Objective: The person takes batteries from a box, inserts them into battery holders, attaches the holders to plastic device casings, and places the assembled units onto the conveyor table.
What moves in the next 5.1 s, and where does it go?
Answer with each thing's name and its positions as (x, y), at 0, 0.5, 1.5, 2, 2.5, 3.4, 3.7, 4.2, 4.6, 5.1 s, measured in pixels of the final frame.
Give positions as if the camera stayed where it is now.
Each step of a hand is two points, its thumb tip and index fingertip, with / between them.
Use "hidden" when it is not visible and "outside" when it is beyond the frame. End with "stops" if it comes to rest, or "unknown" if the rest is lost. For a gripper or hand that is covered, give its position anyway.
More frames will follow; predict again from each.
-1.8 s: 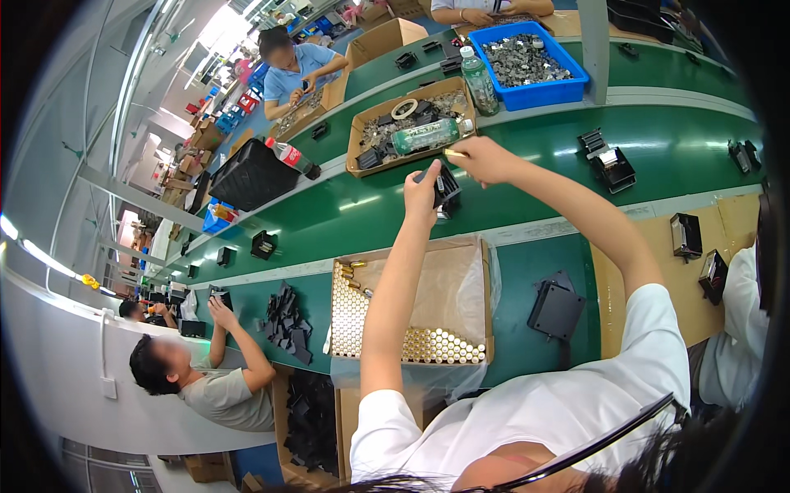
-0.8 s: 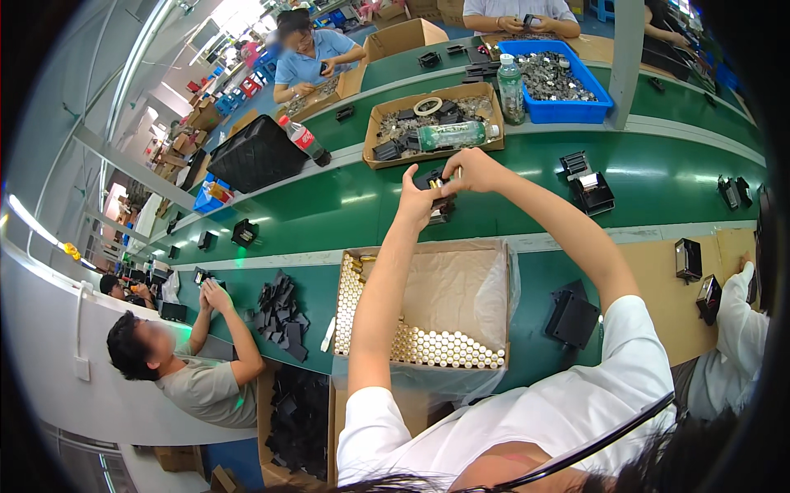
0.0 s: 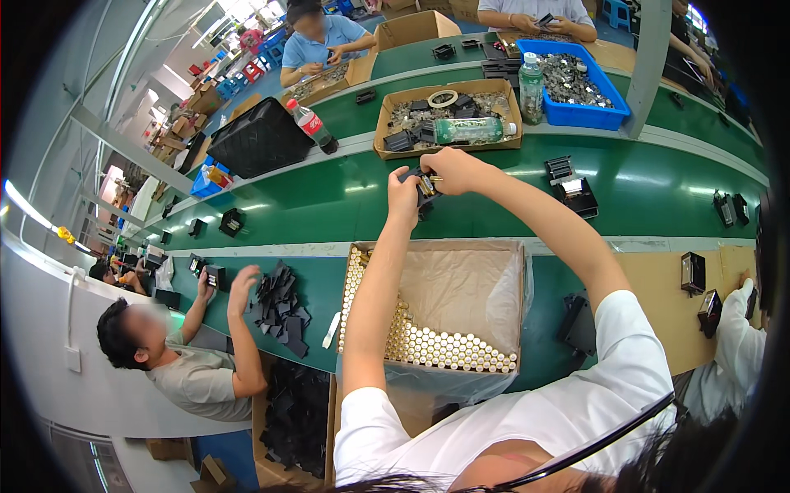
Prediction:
black device casing with battery holder: (423, 190) (409, 204) (369, 212) stops
black device casing with battery holder: (571, 190) (571, 190) (508, 207) (490, 201) (466, 194) (531, 190) (557, 188) (545, 191) (508, 190) (459, 189)
gold AA batteries: hidden hidden hidden hidden (369, 259) (486, 166) (502, 163) (516, 178) hidden hidden
left hand: (416, 179)/(408, 168) (399, 175)/(389, 164) (476, 167)/(480, 173) (451, 175)/(448, 171) (428, 172)/(427, 169) (473, 162)/(479, 153) (491, 150)/(500, 155) (507, 159)/(496, 156) (515, 177)/(493, 156) (491, 169)/(470, 159)
right hand: (441, 179)/(435, 173) (407, 178)/(403, 173) (482, 176)/(483, 156) (405, 280)/(406, 277) (384, 263)/(388, 261) (499, 170)/(497, 164) (510, 160)/(509, 156) (529, 186)/(534, 182) (516, 184)/(512, 159) (379, 240)/(375, 238)

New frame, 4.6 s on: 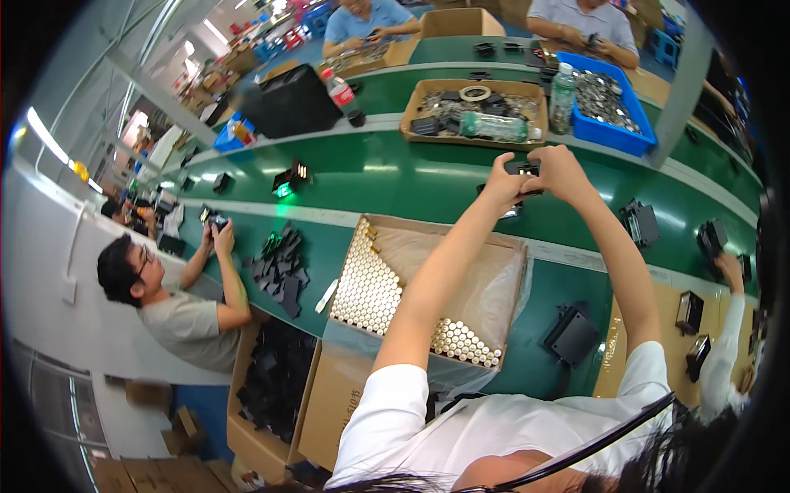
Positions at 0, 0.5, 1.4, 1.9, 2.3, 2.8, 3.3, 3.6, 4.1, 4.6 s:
black device casing with battery holder: (518, 182) (477, 174) (452, 174) (438, 187) (427, 194) (295, 184) stops
black device casing with battery holder: (638, 222) (638, 222) (638, 222) (638, 222) (638, 222) (535, 194) (540, 190) (537, 195) (528, 188) (513, 185)
gold AA battery: hidden (374, 218) (433, 145) (449, 171) hidden hidden hidden hidden hidden hidden
left hand: (531, 179)/(514, 156) (509, 167)/(491, 155) (471, 165)/(462, 152) (449, 167)/(436, 157) (426, 168)/(416, 155) (515, 201)/(519, 174) (513, 184)/(516, 157) (522, 179)/(519, 154) (510, 174)/(492, 163) (490, 174)/(476, 155)
right hand: (531, 185)/(531, 161) (389, 217)/(385, 214) (439, 139)/(435, 133) (460, 166)/(454, 163) (511, 187)/(505, 165) (542, 192)/(536, 171) (564, 177)/(555, 169) (559, 193)/(561, 185) (410, 198)/(403, 206) (363, 225)/(369, 231)

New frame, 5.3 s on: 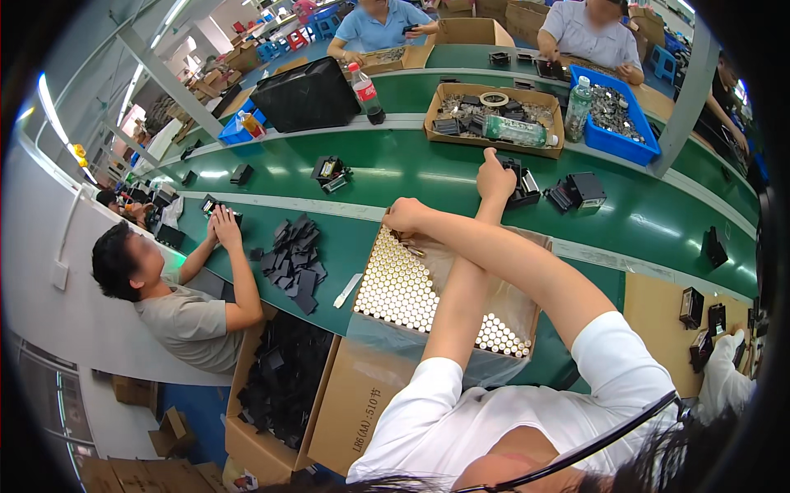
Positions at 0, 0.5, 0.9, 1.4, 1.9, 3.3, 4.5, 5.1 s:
black device casing with battery holder: (521, 184) (535, 173) (562, 173) (513, 168) (468, 166) (415, 150) (427, 135) (427, 135)
black device casing with battery holder: (576, 191) (576, 191) (576, 191) (576, 191) (576, 191) (576, 191) (549, 162) (556, 159)
gold AA batteries: (393, 230) (382, 227) (383, 226) (489, 153) (454, 167) (406, 163) hidden hidden
left hand: (505, 172)/(492, 154) (508, 171)/(496, 153) (506, 169)/(494, 152) (467, 158)/(470, 156) (444, 154)/(437, 153) (392, 160)/(376, 149) (470, 201)/(471, 174) (480, 161)/(472, 169)
right hand: (386, 223)/(392, 224) (383, 231)/(389, 230) (385, 228)/(389, 228) (486, 144)/(490, 154) (458, 168)/(461, 170) (406, 167)/(405, 156) (495, 155)/(490, 164) (472, 228)/(472, 222)

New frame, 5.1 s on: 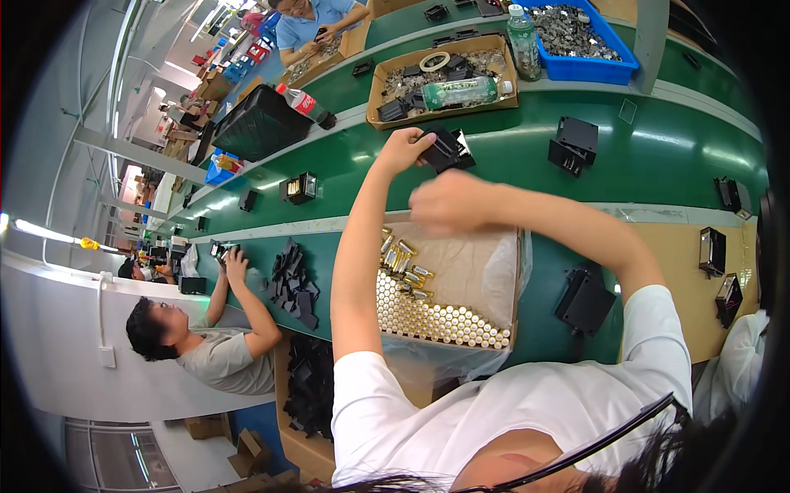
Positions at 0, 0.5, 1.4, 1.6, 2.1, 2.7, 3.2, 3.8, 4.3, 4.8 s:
black device casing with battery holder: (446, 150) (424, 142) (388, 163) (391, 162) (368, 167) (352, 166) (331, 170) (326, 181) (312, 188) (295, 197)
black device casing with battery holder: (573, 145) (573, 145) (573, 145) (573, 145) (573, 145) (573, 145) (573, 145) (573, 145) (338, 163) (359, 149)
gold AA batteries: (395, 250) (388, 243) (381, 161) (382, 156) (384, 142) (372, 156) (356, 158) hidden hidden hidden
left hand: (431, 138)/(428, 148) (416, 131)/(419, 128) (390, 145)/(390, 135) (388, 139)/(396, 135) (375, 141)/(373, 144) (368, 150)/(357, 146) (367, 164)/(347, 150) (340, 168)/(328, 159) (330, 173)/(327, 154) (351, 166)/(354, 164)
right hand: (428, 220)/(426, 214) (402, 259)/(393, 253) (398, 153)/(390, 151) (405, 142)/(399, 142) (392, 144)/(396, 135) (384, 165)/(387, 156) (374, 162)/(373, 154) (340, 166)/(343, 160) (388, 172)/(373, 152) (379, 149)/(382, 161)

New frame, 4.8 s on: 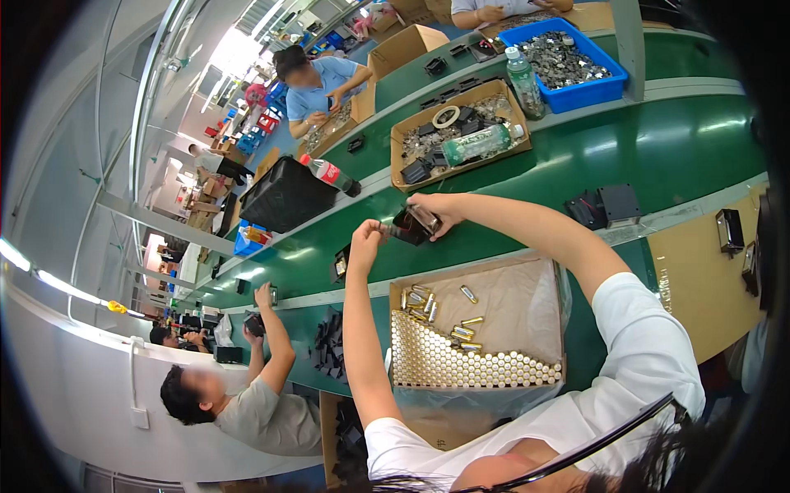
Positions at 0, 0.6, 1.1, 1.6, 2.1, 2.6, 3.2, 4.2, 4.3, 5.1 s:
black device casing with battery holder: (413, 224) (494, 217) (498, 213) (457, 226) (410, 241) (406, 243) (397, 244) (365, 245) stops
gold AA batteries: (463, 333) (463, 333) (463, 333) (454, 336) (443, 249) (427, 220) (427, 217) hidden hidden (373, 242)
left hand: (381, 233)/(384, 231) (434, 201)/(439, 202) (448, 194)/(446, 192) (438, 200)/(432, 195) (424, 216)/(424, 203) (411, 212)/(425, 209) (421, 212)/(411, 209) (396, 226)/(382, 219) (399, 227)/(381, 219) (370, 238)/(359, 231)
right hand: (407, 214)/(411, 225) (485, 198)/(498, 215) (536, 193)/(543, 190) (461, 332)/(465, 320) (458, 244)/(451, 241) (432, 212)/(431, 209) (433, 220)/(443, 216) (404, 239)/(413, 226) (402, 237)/(410, 224) (373, 233)/(371, 225)

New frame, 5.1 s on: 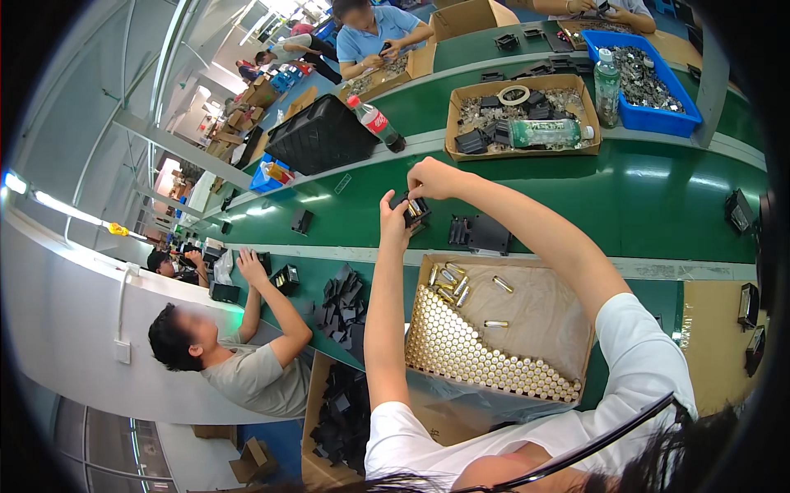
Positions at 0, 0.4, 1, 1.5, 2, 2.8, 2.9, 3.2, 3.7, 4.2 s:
black device casing with battery holder: (415, 212) (407, 217) (336, 230) stops
black device casing with battery holder: (481, 233) (481, 233) (441, 231) (442, 226) (505, 215) (501, 202) (499, 202) (495, 200) (480, 204) (475, 214)
gold AA batteries: hidden hidden (449, 280) (449, 280) (449, 280) (438, 280) (436, 278) (439, 278) (481, 182) (474, 188)
left hand: (407, 202)/(396, 191) (393, 201)/(385, 193) (373, 216)/(365, 199) (416, 239)/(419, 221) (461, 186)/(457, 196) (478, 181)/(472, 165) (477, 179)/(469, 162) (470, 185)/(460, 164) (456, 177)/(460, 172) (456, 186)/(446, 177)
right hand: (414, 197)/(414, 188) (401, 205)/(405, 198) (430, 245)/(426, 229) (427, 221)/(422, 217) (491, 192)/(487, 197) (456, 291)/(453, 284) (452, 288)/(450, 282) (462, 279)/(461, 275) (496, 179)/(496, 178) (477, 173)/(474, 173)

